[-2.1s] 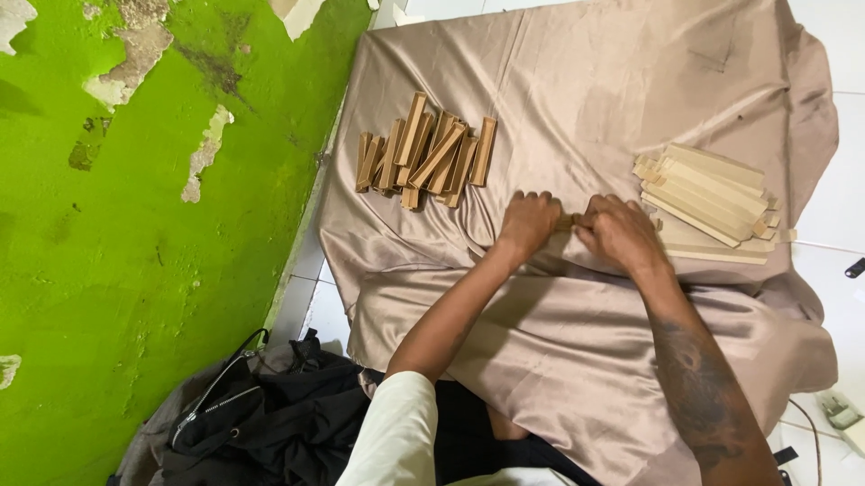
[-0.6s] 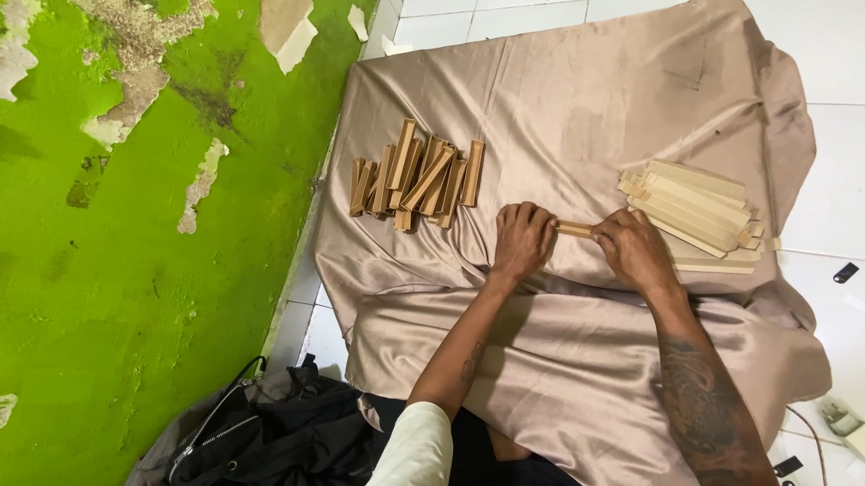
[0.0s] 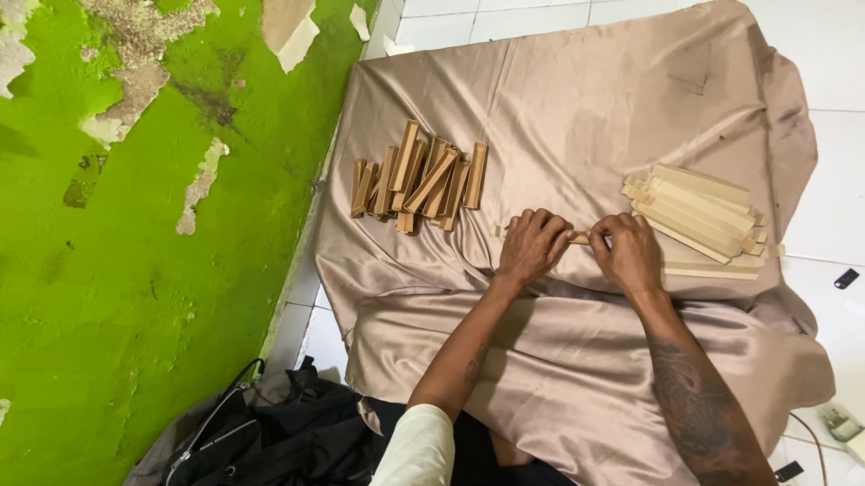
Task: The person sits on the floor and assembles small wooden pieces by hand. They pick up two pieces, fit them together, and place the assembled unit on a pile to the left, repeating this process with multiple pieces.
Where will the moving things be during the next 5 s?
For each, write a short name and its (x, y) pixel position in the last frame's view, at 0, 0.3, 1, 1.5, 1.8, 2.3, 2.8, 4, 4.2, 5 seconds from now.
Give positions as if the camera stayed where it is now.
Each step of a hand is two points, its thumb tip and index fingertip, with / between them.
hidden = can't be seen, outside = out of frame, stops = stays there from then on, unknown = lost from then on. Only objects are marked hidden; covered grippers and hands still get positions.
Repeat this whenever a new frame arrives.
left hand: (571, 235)/(562, 232) (570, 230)/(562, 226) (572, 233)/(567, 224) (579, 247)/(567, 232) (568, 236)/(553, 227) (560, 233)/(560, 222) (560, 241)/(555, 241) (529, 245)/(533, 246) (529, 257)/(531, 256) (563, 240)/(563, 243)
right hand: (593, 238)/(598, 235) (596, 234)/(598, 235) (587, 241)/(582, 231) (599, 232)/(605, 220) (620, 231)/(607, 229) (591, 243)/(585, 235) (579, 239)/(584, 244) (574, 245)/(578, 253) (571, 265)/(575, 260) (590, 257)/(586, 241)

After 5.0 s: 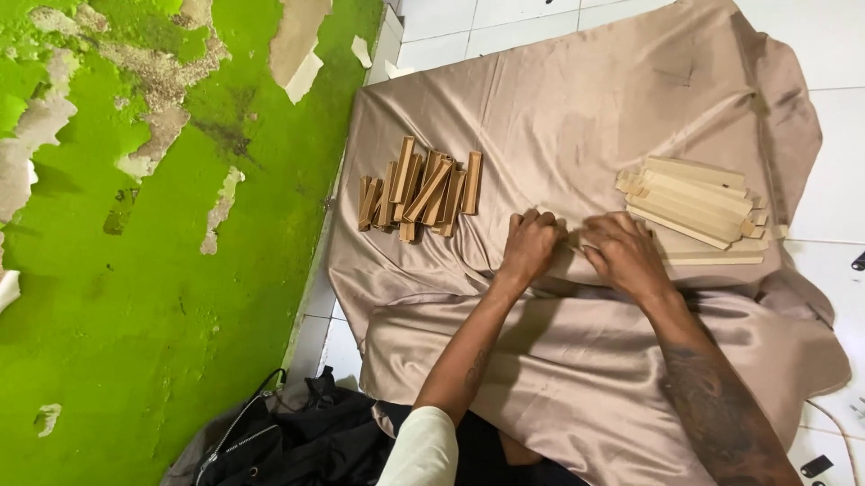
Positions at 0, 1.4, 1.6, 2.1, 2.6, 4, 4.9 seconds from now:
brown cardboard box blank: (570, 235) (558, 234) (559, 236) (559, 224) (557, 224) (555, 220) (563, 214)
left hand: (558, 238)/(558, 241) (528, 238)/(532, 238) (531, 239)/(532, 236) (538, 248)/(532, 237) (541, 244)/(533, 239) (539, 242)/(531, 238) (561, 223)/(555, 209)
right hand: (583, 253)/(579, 238) (574, 240)/(578, 239) (574, 240)/(579, 240) (571, 260)/(570, 243) (572, 251)/(570, 242) (570, 252)/(566, 234) (601, 223)/(609, 201)

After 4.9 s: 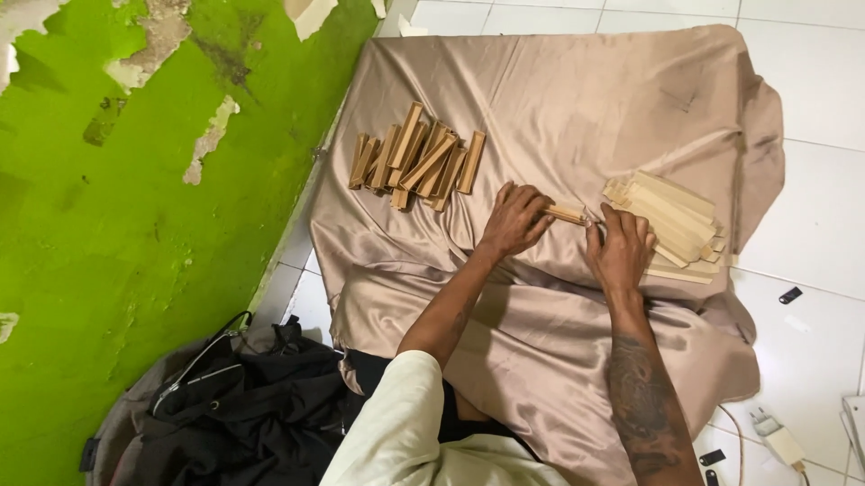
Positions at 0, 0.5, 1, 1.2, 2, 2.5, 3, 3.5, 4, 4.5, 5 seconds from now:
brown cardboard box blank: (557, 211) (554, 211) (552, 209) (555, 209) (555, 215) (541, 222) (564, 217) (541, 208) (558, 216) (555, 211) (551, 211)
left hand: (552, 218)/(550, 204) (550, 213)/(549, 204) (543, 213)/(547, 210) (552, 217)/(550, 211) (560, 219)/(554, 214) (565, 227)/(574, 210) (566, 247)/(565, 227) (543, 194)/(512, 191) (556, 218)/(557, 204) (554, 220)/(549, 212) (554, 219)/(555, 197)
right hand: (590, 226)/(602, 207) (580, 222)/(578, 212) (577, 215)/(574, 203) (577, 215)/(573, 208) (571, 214)/(581, 210) (567, 221)/(576, 223) (576, 218)/(578, 215) (561, 228)/(557, 223) (575, 233)/(575, 226) (581, 226)/(574, 207) (571, 216)/(583, 206)

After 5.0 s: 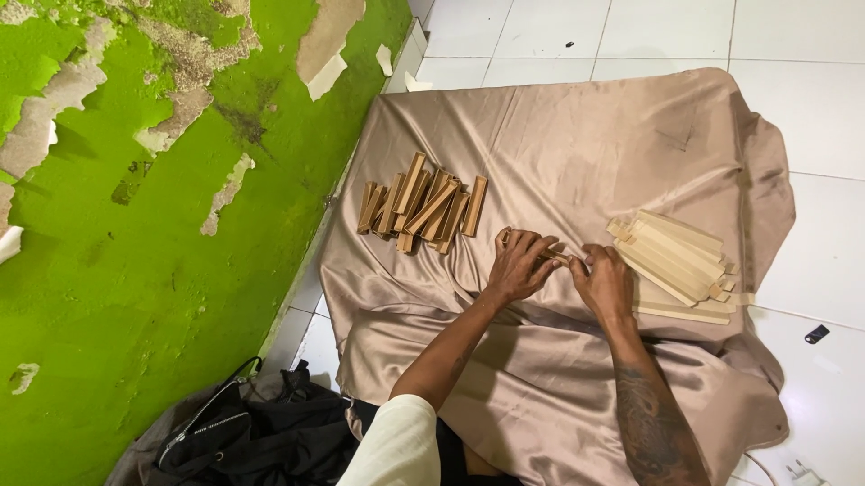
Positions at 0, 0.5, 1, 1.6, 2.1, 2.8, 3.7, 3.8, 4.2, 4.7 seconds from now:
brown cardboard box blank: (553, 255) (558, 263) (557, 260) (544, 263) (543, 264) (483, 204) stops
brown cardboard box blank: (672, 257) (672, 257) (672, 257) (672, 257) (672, 257) (672, 257) (667, 251) (665, 250) (666, 246) (611, 237)
left hand: (555, 263)/(555, 242) (562, 274)/(556, 255) (554, 261)/(552, 254) (524, 269)/(526, 259) (523, 270)/(524, 266) (548, 239)/(536, 210) (552, 245)/(547, 236) (553, 245)/(547, 234) (550, 245)/(544, 234) (562, 264)/(548, 229)
right hand: (572, 260)/(584, 250) (576, 271)/(575, 261) (576, 268)/(572, 259) (569, 269)/(565, 259) (566, 269)/(560, 260) (664, 263)/(677, 247) (642, 259)/(669, 249) (641, 261)/(676, 239) (679, 255)/(675, 252) (630, 244)/(643, 240)

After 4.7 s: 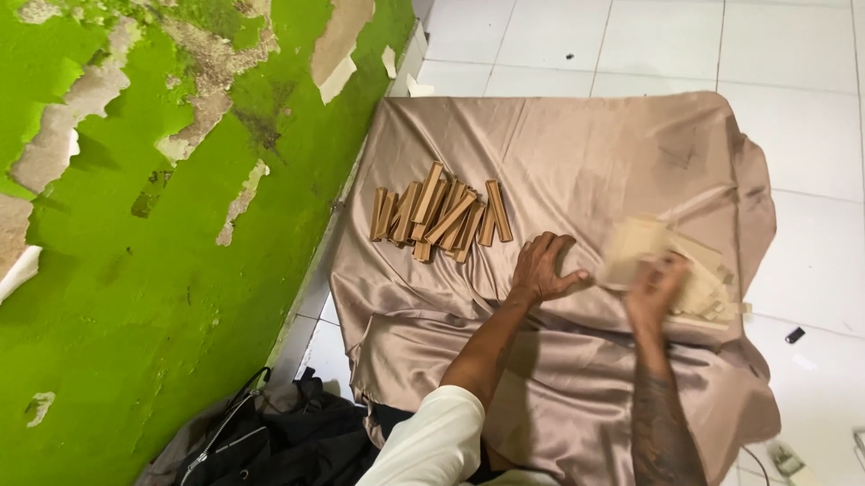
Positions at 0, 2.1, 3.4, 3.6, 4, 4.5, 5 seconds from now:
brown cardboard box blank: (634, 252) (567, 259) (559, 296) stops
left hand: (588, 277)/(571, 242) (560, 263)/(543, 220) (534, 293)/(526, 296) (532, 302)/(534, 292) (533, 296)/(533, 292) stops
right hand: (650, 259)/(662, 255) outside (576, 301)/(575, 297) (574, 301)/(589, 302) (570, 302)/(581, 302) (586, 308)/(583, 300) (578, 310)/(580, 300)

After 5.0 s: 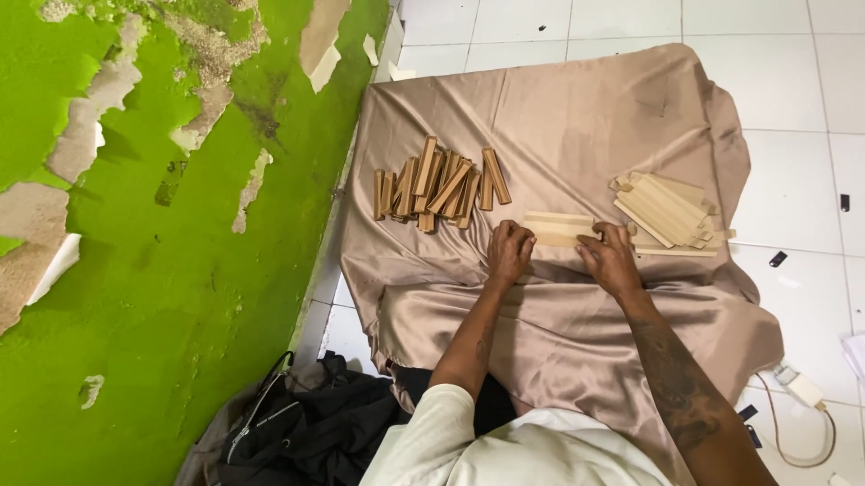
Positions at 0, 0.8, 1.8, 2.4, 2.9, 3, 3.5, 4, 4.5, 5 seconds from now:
left hand: (534, 240)/(530, 238) (536, 233)/(537, 232) (543, 234)/(541, 234) (543, 241)/(543, 234) stops
right hand: (578, 248)/(578, 238) (580, 236)/(592, 226) (571, 242)/(574, 234) (570, 240)/(577, 242) (569, 237)/(566, 236) stops

